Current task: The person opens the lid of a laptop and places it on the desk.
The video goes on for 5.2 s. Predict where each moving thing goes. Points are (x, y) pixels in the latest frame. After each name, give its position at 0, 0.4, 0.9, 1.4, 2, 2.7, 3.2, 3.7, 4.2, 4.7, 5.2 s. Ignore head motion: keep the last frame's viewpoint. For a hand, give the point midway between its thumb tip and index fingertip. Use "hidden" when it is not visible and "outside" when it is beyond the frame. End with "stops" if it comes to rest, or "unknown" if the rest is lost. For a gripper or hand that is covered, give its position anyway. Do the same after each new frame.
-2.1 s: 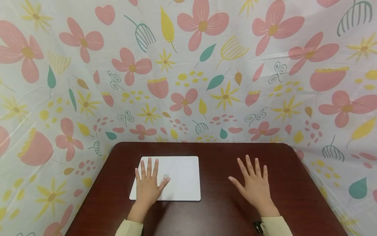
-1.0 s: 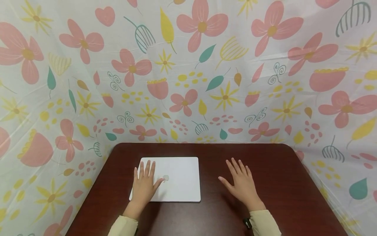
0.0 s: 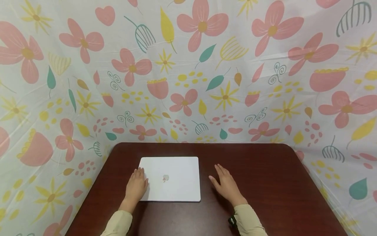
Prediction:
silver laptop: (167, 179) (167, 179) (167, 179) (167, 179) (166, 179) (169, 179) (175, 179) (180, 179) (185, 179) (189, 180) (193, 180)
left hand: (151, 175) (149, 174) (147, 173) (147, 174) (147, 174) (149, 175) (154, 175) (160, 175) (165, 175) (169, 175) (172, 175)
right hand: (219, 172) (213, 174) (208, 175) (205, 178) (202, 180) (205, 179) (210, 177) (216, 176) (221, 175) (225, 175) (229, 175)

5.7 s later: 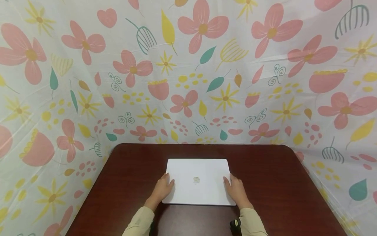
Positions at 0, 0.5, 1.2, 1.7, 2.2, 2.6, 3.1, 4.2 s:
left hand: (176, 177) (179, 177) (180, 179) (180, 183) (180, 190) (179, 194) unknown
right hand: (234, 176) (236, 176) (238, 177) (238, 181) (235, 187) (233, 196) (237, 199) (239, 200)

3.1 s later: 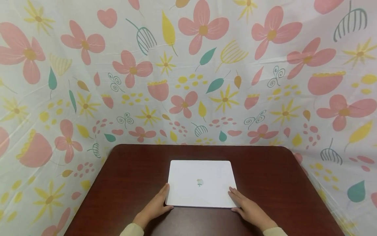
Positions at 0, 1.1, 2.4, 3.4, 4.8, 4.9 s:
right hand: (236, 200) (239, 201) (243, 198) (243, 196) (242, 180) (243, 178)

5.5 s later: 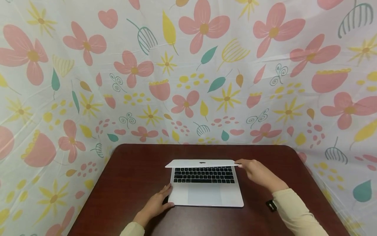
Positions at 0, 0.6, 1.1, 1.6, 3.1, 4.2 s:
silver laptop: (204, 180) (204, 177) (204, 173) (204, 170) stops
right hand: (243, 165) (242, 152) (241, 143) (240, 137) (237, 126) (241, 128)

